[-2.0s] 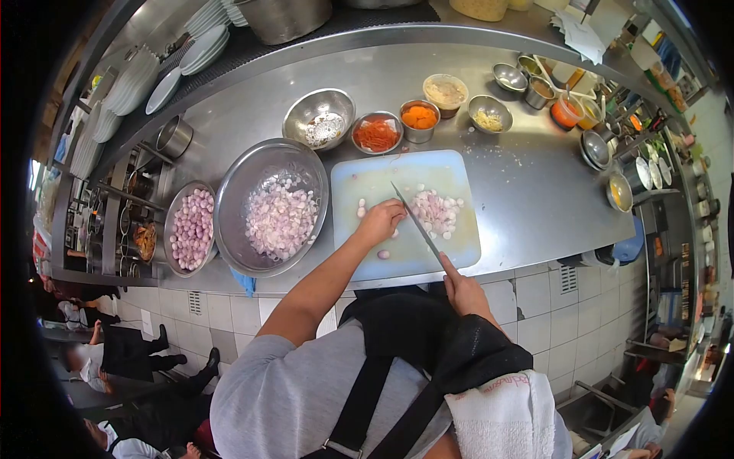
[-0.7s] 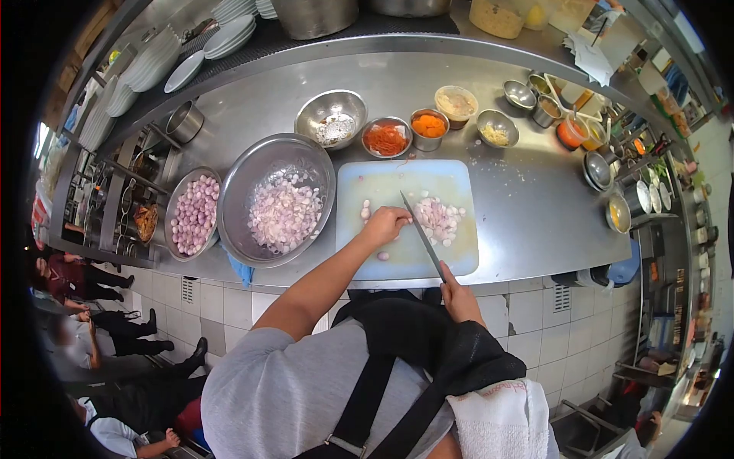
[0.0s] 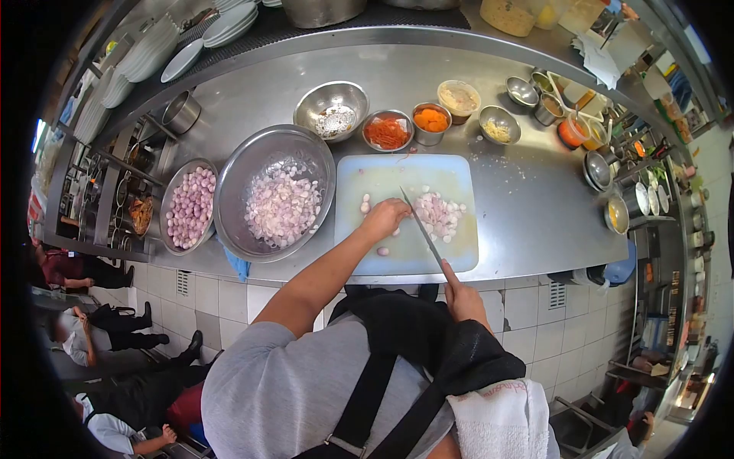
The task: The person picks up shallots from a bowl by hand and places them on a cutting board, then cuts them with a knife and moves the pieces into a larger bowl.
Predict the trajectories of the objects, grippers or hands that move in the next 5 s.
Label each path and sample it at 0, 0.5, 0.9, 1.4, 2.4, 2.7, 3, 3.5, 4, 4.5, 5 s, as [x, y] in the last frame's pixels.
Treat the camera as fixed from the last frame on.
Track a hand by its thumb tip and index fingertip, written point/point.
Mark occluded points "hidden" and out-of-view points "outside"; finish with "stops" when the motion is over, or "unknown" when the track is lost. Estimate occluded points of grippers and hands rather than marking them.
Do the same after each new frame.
large knife with yellow handle: [429, 241] [431, 241] [427, 240] [432, 245] [459, 234] [470, 249] [482, 251] [460, 241] [435, 248] [432, 245] [431, 243]
left hand: [406, 212]/[407, 209] [407, 211]/[407, 210] [406, 212]/[407, 210] [404, 214]/[405, 211] [424, 215]/[429, 207] [471, 253]/[475, 228] [463, 234]/[465, 213] [400, 211]/[401, 208] stops
right hand: [446, 282]/[445, 256] [446, 284]/[444, 258] [444, 280]/[444, 255] [450, 286]/[450, 260] [477, 270]/[481, 249] [484, 276]/[488, 257] [505, 285]/[508, 265] [481, 284]/[482, 262] [454, 290]/[453, 266] stops

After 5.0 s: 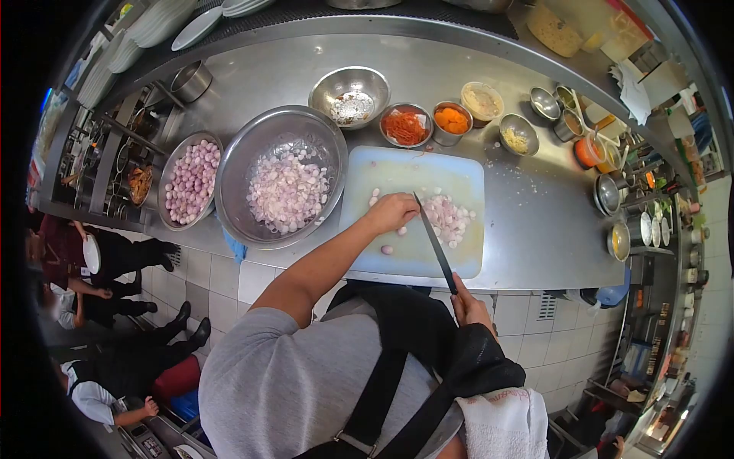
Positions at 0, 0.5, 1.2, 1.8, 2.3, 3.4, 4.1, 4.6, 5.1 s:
large knife with yellow handle: [438, 249] [454, 236] [484, 240] [497, 257] [481, 253] [328, 208] [420, 204] [473, 237] [466, 216]
pile of chopped shallot pieces: [447, 218] [447, 218] [456, 226] [456, 228] [458, 223] [238, 209] hidden hidden hidden
left hand: [414, 213]/[415, 209] [408, 202]/[411, 199] [450, 209]/[442, 190] [455, 213]/[449, 194] [466, 218]/[456, 196] [285, 126]/[277, 112] [268, 152]/[268, 143] [340, 232]/[336, 225] [304, 188]/[302, 181]
right hand: [454, 297]/[455, 273] [467, 286]/[471, 262] [491, 283]/[496, 264] [516, 301]/[520, 283] [482, 282]/[475, 274] [350, 245]/[344, 224] [440, 266]/[430, 248] [486, 273]/[478, 267] [483, 249]/[484, 236]

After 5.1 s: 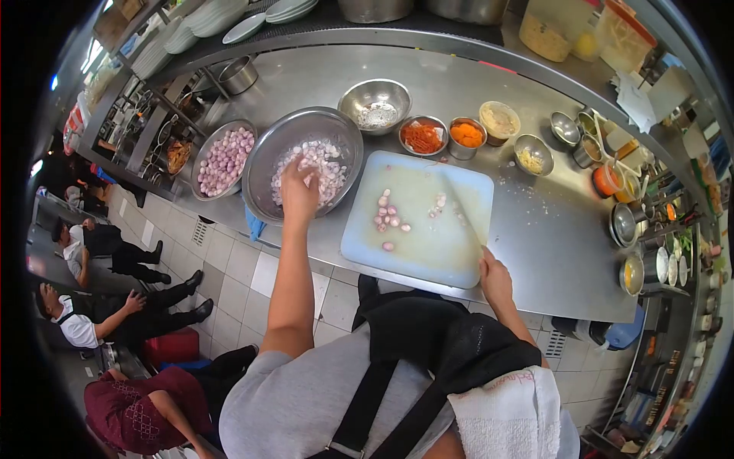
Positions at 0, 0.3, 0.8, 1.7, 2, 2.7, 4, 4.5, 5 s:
large knife with yellow handle: [468, 224] [474, 234] [460, 259] [331, 207] [434, 237] [471, 261] [458, 254] stops
left hand: [317, 173]/[317, 167] [424, 197]/[424, 186] [446, 211]/[440, 196] [288, 123]/[291, 108] [308, 135]/[310, 126] [394, 190]/[387, 184] [445, 228]/[447, 226] stops
right hand: [481, 258]/[484, 245] [487, 271]/[487, 261] [462, 293]/[459, 284] [356, 259]/[357, 241] [427, 271]/[432, 258] [479, 301]/[481, 291] [458, 305]/[467, 281] [462, 298]/[469, 273] [465, 288]/[472, 266]

